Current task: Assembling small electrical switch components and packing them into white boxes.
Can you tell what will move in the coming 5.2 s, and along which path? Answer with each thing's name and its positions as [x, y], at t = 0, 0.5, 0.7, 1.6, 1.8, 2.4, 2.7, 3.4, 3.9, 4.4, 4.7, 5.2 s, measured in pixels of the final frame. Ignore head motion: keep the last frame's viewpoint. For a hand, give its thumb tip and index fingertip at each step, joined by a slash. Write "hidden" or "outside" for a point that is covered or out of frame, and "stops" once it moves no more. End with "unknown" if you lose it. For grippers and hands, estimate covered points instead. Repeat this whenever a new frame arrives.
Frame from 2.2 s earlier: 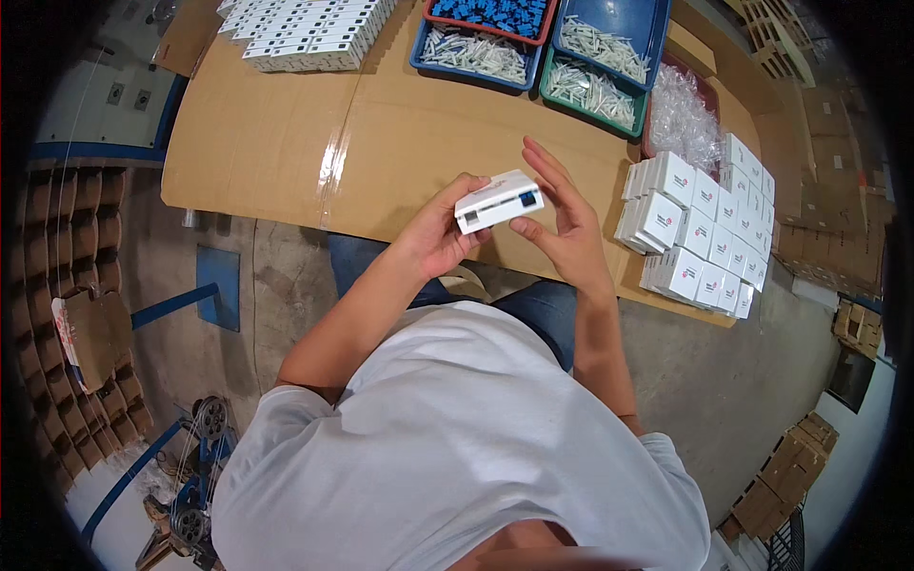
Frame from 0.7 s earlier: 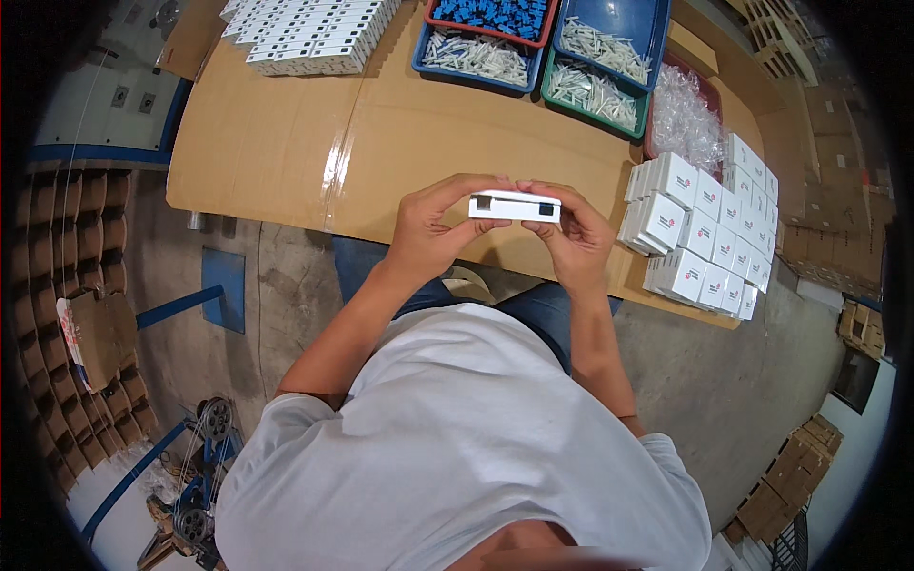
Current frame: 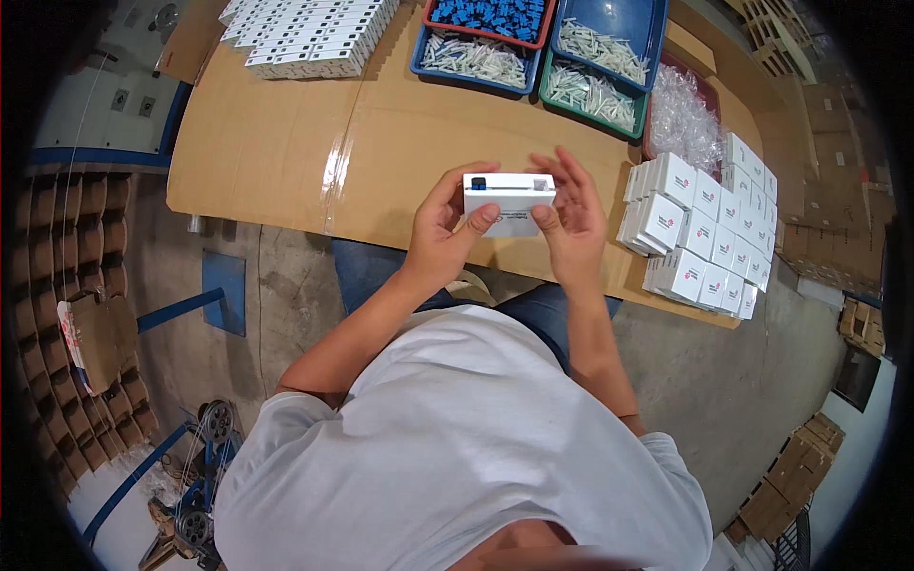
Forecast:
white square plastic outlet box with logo: [508, 201] [514, 207] [514, 208] [515, 204] [512, 204] [513, 181] [518, 185] [530, 195] [518, 185] [562, 164] [561, 170] [554, 166]
left hand: [496, 204]/[489, 170] [500, 226]/[499, 191] [496, 221]/[500, 192] [494, 185]/[508, 178] [490, 176]/[503, 175] [498, 189]/[500, 185] [497, 190]/[499, 178] [497, 203]/[532, 208] [503, 190]/[507, 179] [511, 213]/[516, 170] [439, 184]/[432, 156] [363, 158]/[354, 139]
right hand: [529, 199]/[549, 158] [519, 227]/[533, 193] [518, 229]/[530, 197] [537, 200]/[536, 188] [533, 193]/[535, 179] [526, 196]/[526, 187] [542, 184]/[528, 191] [553, 178]/[545, 158] [569, 179]/[571, 158] [563, 175]/[562, 166] [569, 178]/[565, 171] [584, 176]/[557, 156]

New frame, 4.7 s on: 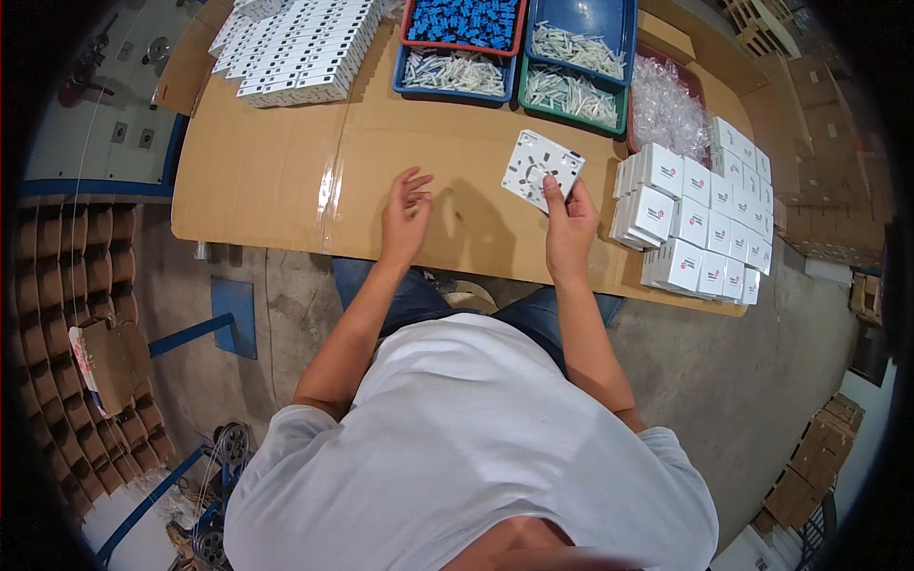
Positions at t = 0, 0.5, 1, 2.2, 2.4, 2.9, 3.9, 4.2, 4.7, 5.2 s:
white square plastic outlet box with logo: [543, 171] [532, 166] [466, 140] outside outside outside outside outside outside outside
left hand: [428, 197]/[420, 170] [356, 178]/[345, 160] [361, 173]/[342, 159] unknown
right hand: [551, 179]/[547, 172] [561, 174]/[535, 158] [486, 150]/[486, 132] outside outside outside outside outside [327, 18]/[337, 7] [389, 123]/[391, 114]

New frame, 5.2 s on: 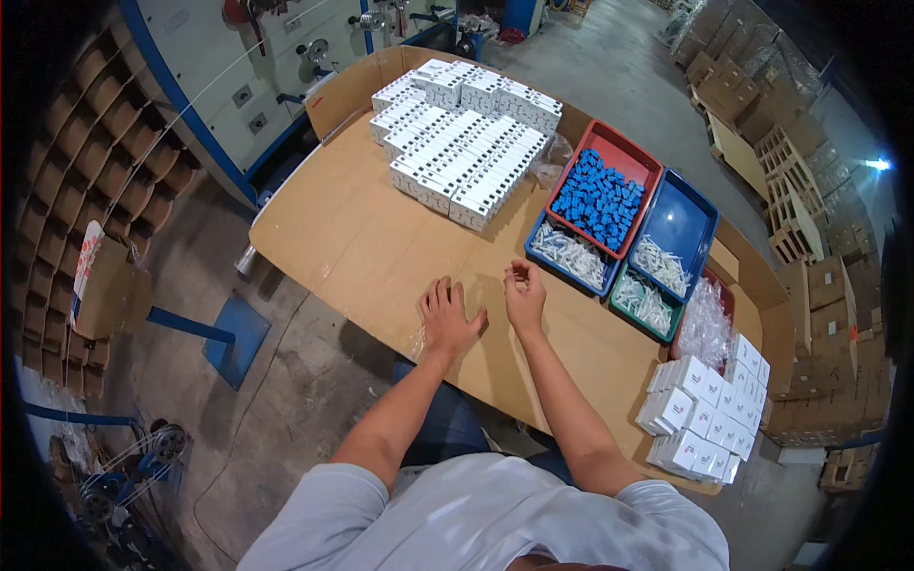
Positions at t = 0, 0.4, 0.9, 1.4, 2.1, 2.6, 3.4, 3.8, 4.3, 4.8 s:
white square plastic outlet box with logo: [757, 393] [757, 393] [757, 393] [757, 393] [757, 393] [757, 393] [757, 393] [748, 413] [750, 403] [768, 425]
left hand: [481, 310]/[458, 287] [478, 302]/[459, 280] [487, 311]/[483, 300] [484, 340]/[483, 331] [479, 338]/[480, 332] [476, 335]/[477, 329] stops
right hand: [510, 273]/[514, 266] [518, 355]/[522, 345] [514, 369]/[515, 363] [508, 373]/[508, 371] [591, 407]/[590, 402] [722, 452]/[722, 449] [745, 406]/[751, 413] [741, 405]/[747, 415] [750, 400]/[759, 409] [772, 428]/[773, 429]

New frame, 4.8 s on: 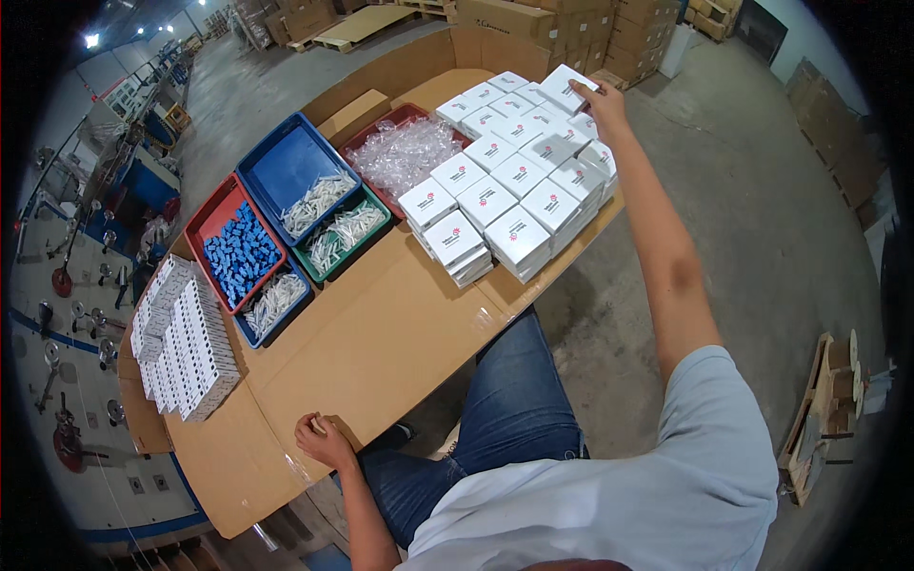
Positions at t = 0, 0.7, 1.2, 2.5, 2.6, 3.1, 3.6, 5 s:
white square plastic outlet box with logo: [568, 89] [549, 131] [398, 327] [347, 393] [346, 400] [321, 424] [329, 420] [346, 427]
left hand: [319, 420]/[312, 418] [316, 416]/[313, 414] [320, 418]/[315, 414] [395, 398]/[342, 364] [406, 401]/[335, 362] [385, 408]/[329, 376] [390, 410]/[333, 376] [334, 408]/[364, 388]
right hand: [569, 84]/[576, 82] [558, 105]/[558, 100] [517, 184]/[501, 157] [418, 299]/[385, 307] [393, 324]/[371, 341] [371, 380]/[354, 350] [375, 414]/[349, 366] [375, 436]/[356, 410]

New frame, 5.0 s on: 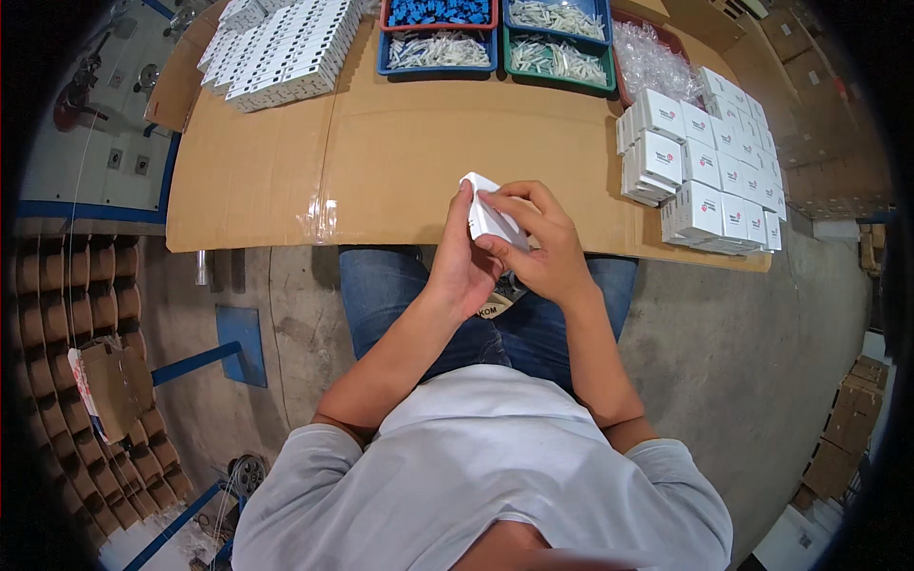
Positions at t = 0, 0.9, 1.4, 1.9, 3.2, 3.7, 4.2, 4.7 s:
left hand: [461, 183]/[502, 192] [467, 190]/[508, 191] [479, 199]/[508, 199] [475, 192]/[508, 195] [468, 183]/[514, 206] [437, 182]/[491, 176] [439, 185]/[498, 173] [454, 190]/[512, 185]
right hand: [484, 246]/[489, 205] [481, 245]/[486, 192] [482, 251]/[482, 189] [490, 250]/[493, 195] [498, 230]/[504, 207] [473, 266]/[480, 197] [465, 267]/[466, 194] [477, 275]/[475, 204]

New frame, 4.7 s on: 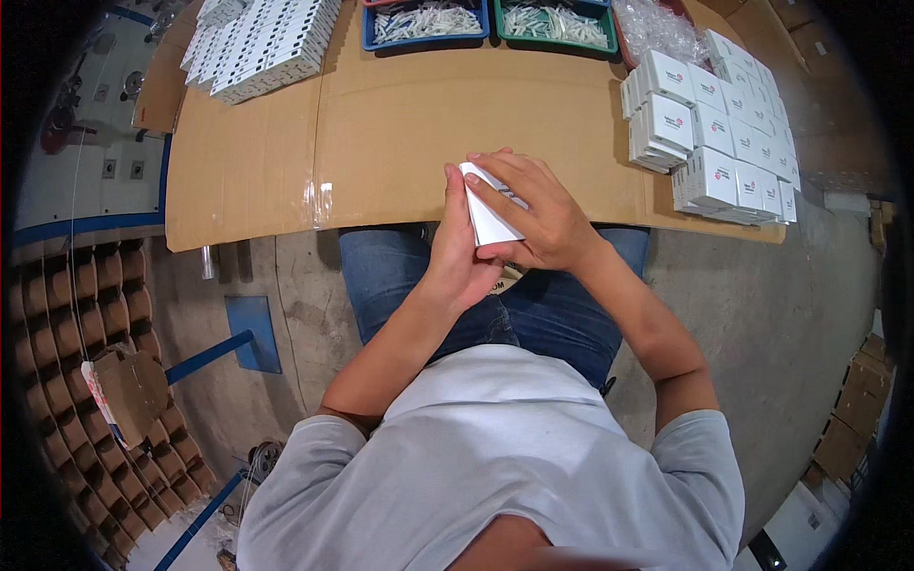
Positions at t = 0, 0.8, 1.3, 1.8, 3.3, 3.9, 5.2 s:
white square plastic outlet box with logo: [496, 203] [495, 208] [503, 191] [537, 235] [523, 197] [512, 208] [496, 198]
left hand: [448, 165]/[510, 155] [451, 164]/[506, 152] [495, 208]/[494, 168] [531, 266]/[560, 192] [512, 223]/[505, 170] [485, 227]/[478, 185] [450, 175]/[499, 165]
right hand: [477, 253]/[470, 179] [485, 252]/[467, 173] [505, 238]/[505, 175] [525, 244]/[527, 197] [530, 224]/[530, 181] [515, 239]/[517, 187] [477, 199]/[489, 160]

